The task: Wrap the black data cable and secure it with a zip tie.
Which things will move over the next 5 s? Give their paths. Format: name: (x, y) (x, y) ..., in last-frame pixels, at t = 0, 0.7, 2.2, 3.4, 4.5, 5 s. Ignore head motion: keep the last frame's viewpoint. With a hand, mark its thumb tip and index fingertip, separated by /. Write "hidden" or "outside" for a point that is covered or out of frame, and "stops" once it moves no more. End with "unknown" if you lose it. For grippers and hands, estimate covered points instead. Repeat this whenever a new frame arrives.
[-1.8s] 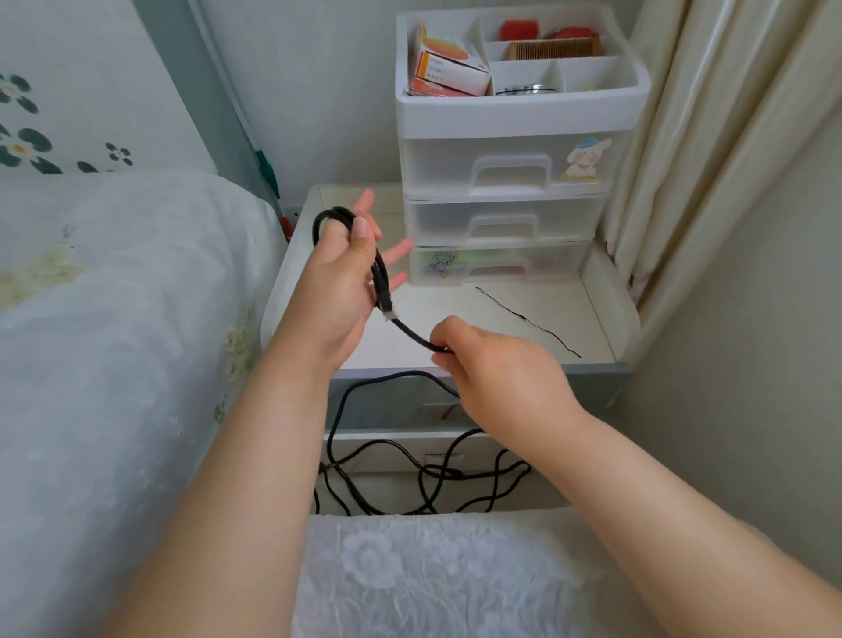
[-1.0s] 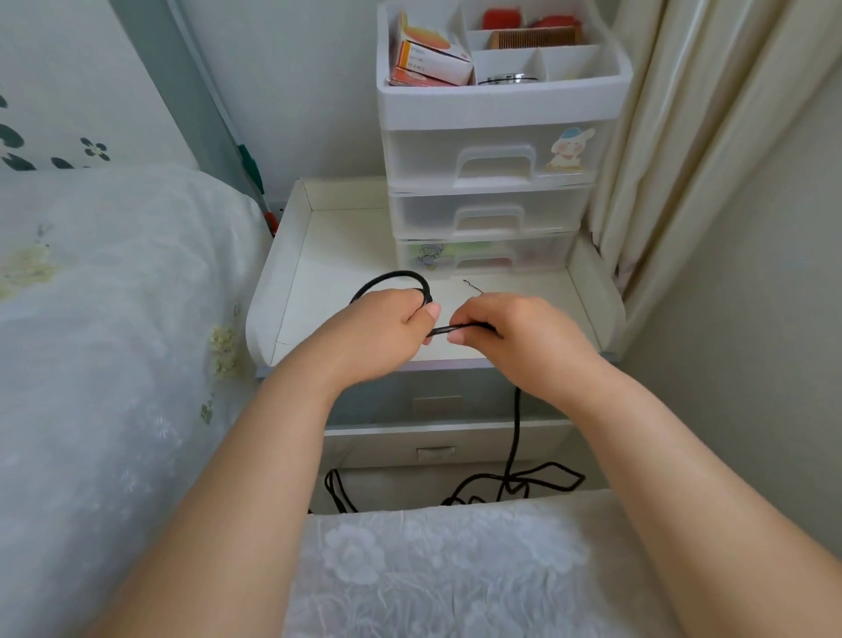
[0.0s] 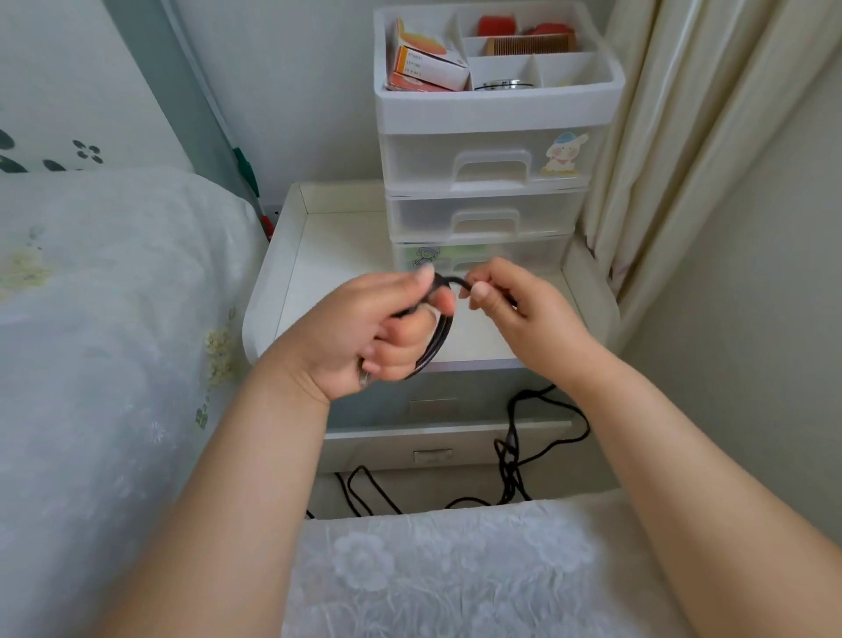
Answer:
black data cable: (441, 322) (468, 292) (488, 311) (405, 237) (454, 331) (322, 288)
left hand: (439, 277)/(447, 319) (427, 248)/(453, 267) (459, 263)/(515, 282) (427, 264)/(437, 225) (432, 270)/(433, 308) (277, 255)/(261, 267)
right hand: (470, 285)/(466, 295) (497, 251)/(455, 278) (479, 254)/(454, 314) (410, 345)/(415, 376) (455, 284)/(459, 306) (476, 394)/(438, 367)

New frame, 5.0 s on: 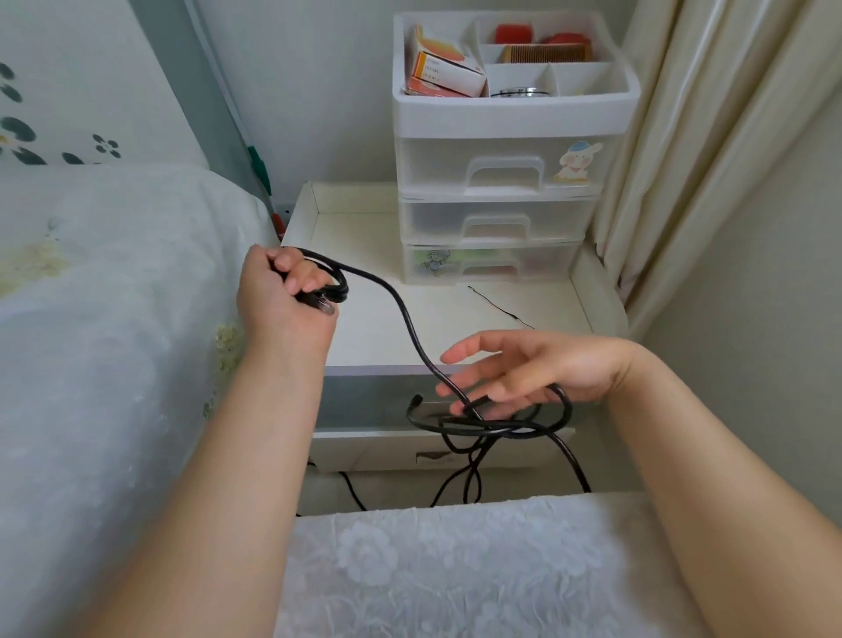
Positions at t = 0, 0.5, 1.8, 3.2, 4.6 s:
black data cable: (335, 287) (444, 331) (381, 267) (418, 299) (398, 324)
left hand: (292, 252)/(277, 264) (432, 266)/(434, 303) (331, 198)/(359, 225) (470, 311)/(422, 343) (380, 280)/(384, 276)
right hand: (484, 396)/(447, 368) (446, 305)/(439, 305) (422, 357)/(428, 385) (482, 408)/(484, 408) (466, 446)/(460, 367)

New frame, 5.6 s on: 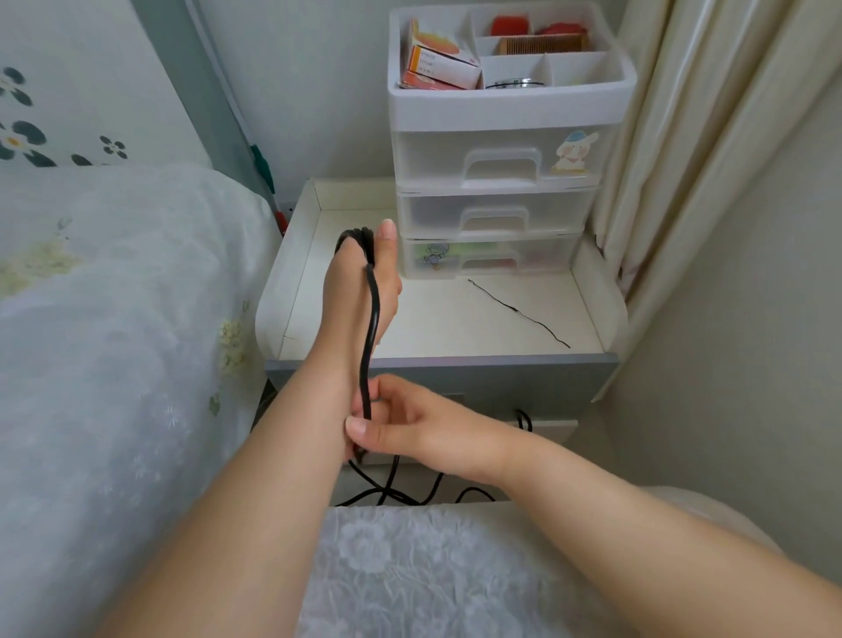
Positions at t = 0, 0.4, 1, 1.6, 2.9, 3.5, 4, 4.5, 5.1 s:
black data cable: (367, 257) (410, 299) (440, 292) (406, 288) (449, 336) (433, 286) (356, 237) (440, 323) (455, 318)
left hand: (387, 218)/(376, 266) (449, 307)/(405, 324) (391, 230)/(418, 262) (395, 223)/(421, 257) (472, 310)/(443, 333) (470, 285)/(434, 312) (380, 213)/(363, 260) (429, 261)/(417, 319) (417, 223)/(421, 303)
right hand: (347, 428)/(349, 414) (552, 235)/(546, 259) (464, 301)/(454, 303) (412, 342)/(396, 353) (486, 279)/(516, 287) (501, 255)/(514, 304) (490, 319)/(465, 313) (595, 222)/(588, 231) (495, 255)/(489, 273)

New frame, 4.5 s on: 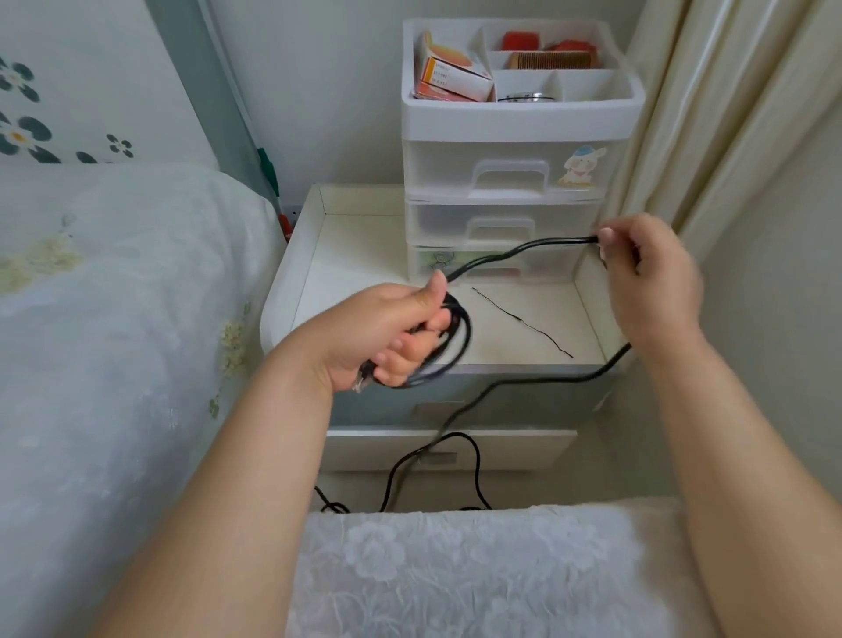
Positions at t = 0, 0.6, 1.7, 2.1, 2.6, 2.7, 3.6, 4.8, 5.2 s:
black data cable: (450, 332) (469, 327) (441, 288) (377, 272) (385, 226) (396, 236) (474, 321) (483, 325) (506, 335)
left hand: (445, 271)/(431, 328) (438, 233)/(438, 312) (384, 232)/(410, 252) (338, 203)/(360, 231) (419, 244)/(415, 257) (432, 261)/(420, 275) (441, 257)/(448, 295) (518, 329)/(510, 355) (465, 257)/(507, 319)
right hand: (605, 235)/(596, 244) (509, 267)/(501, 284) (458, 309)/(445, 338) (439, 368)/(425, 362) (448, 362)/(425, 359) (459, 348)/(439, 356) (449, 314)/(424, 315) (499, 272)/(545, 311) (484, 259)/(462, 315)

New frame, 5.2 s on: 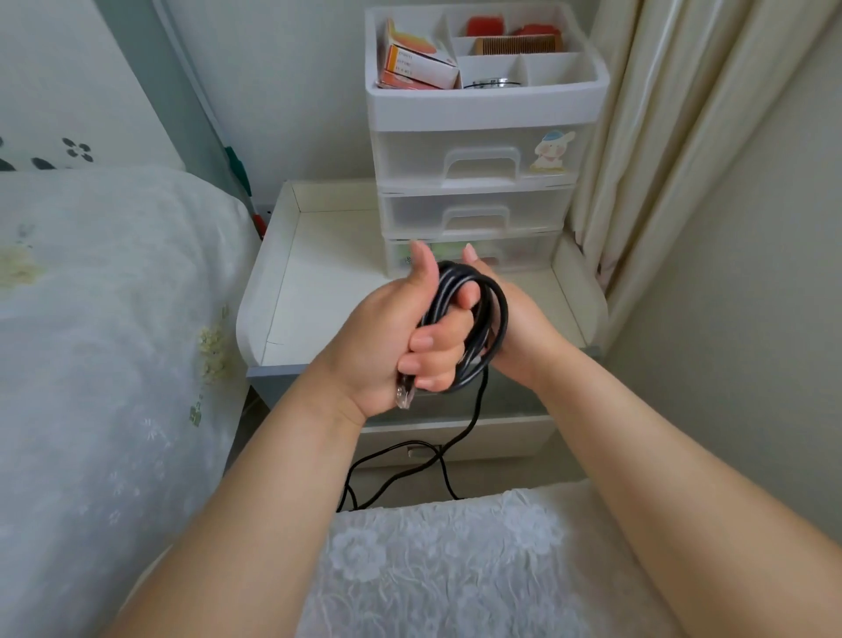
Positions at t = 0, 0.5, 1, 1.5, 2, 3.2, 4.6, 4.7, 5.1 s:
black data cable: (479, 322) (316, 240) (346, 267) (376, 235) (414, 281) (385, 258) (358, 269) (349, 261) (340, 251)
left hand: (432, 246)/(477, 306) (233, 206)/(270, 211) (300, 198)/(337, 228) (427, 265)/(405, 271) (456, 288)/(438, 329) (319, 215)/(349, 230) (435, 304)/(382, 307) (427, 320)/(371, 297) (389, 284)/(363, 290)
right hand: (454, 247)/(436, 305) (442, 324)/(441, 333) (422, 374)/(411, 361) (438, 342)/(431, 350) (449, 317)/(470, 310) (425, 322)/(417, 353) (421, 319)/(461, 311) (428, 332)/(472, 331) (428, 334)/(429, 330)

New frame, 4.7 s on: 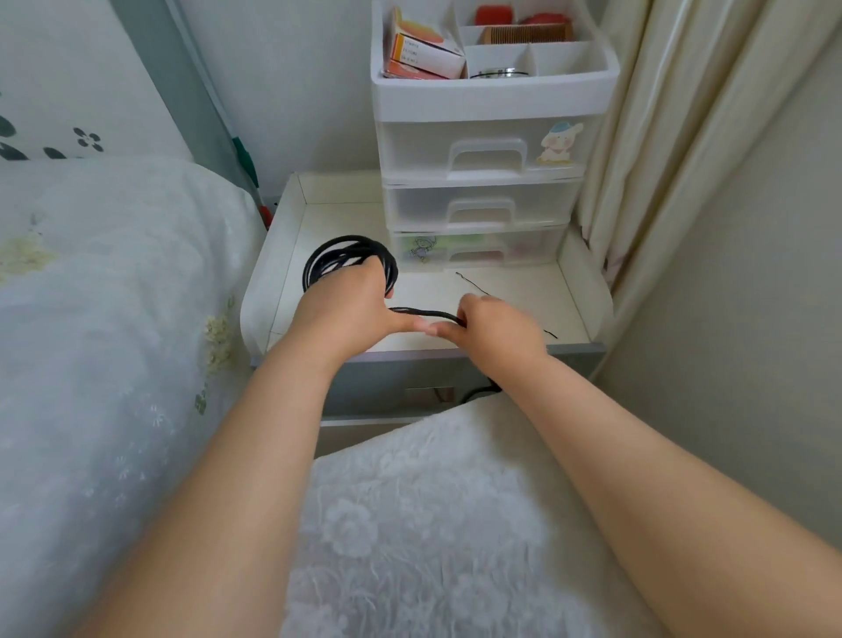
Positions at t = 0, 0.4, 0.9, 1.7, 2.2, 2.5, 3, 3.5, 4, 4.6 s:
black data cable: (353, 253) (343, 242) (406, 298) (382, 240) (369, 270) (351, 207) (388, 216) (427, 246) (371, 249) (425, 310)
left hand: (430, 313)/(374, 289) (392, 276)/(366, 282) (437, 293)/(401, 337) (292, 184)/(326, 221) (258, 181)/(325, 216) (379, 191)/(391, 230) (438, 230)/(424, 249) (488, 283)/(445, 283) (411, 226)/(384, 282) (430, 265)/(399, 294)
right hand: (431, 325)/(475, 325) (430, 327)/(432, 324) (473, 242)/(493, 266) (473, 263)/(483, 277) (397, 325)/(385, 368) (401, 318)/(385, 354) (426, 330)/(416, 347) (454, 357)/(453, 377) (520, 241)/(435, 308) (497, 237)/(500, 245)

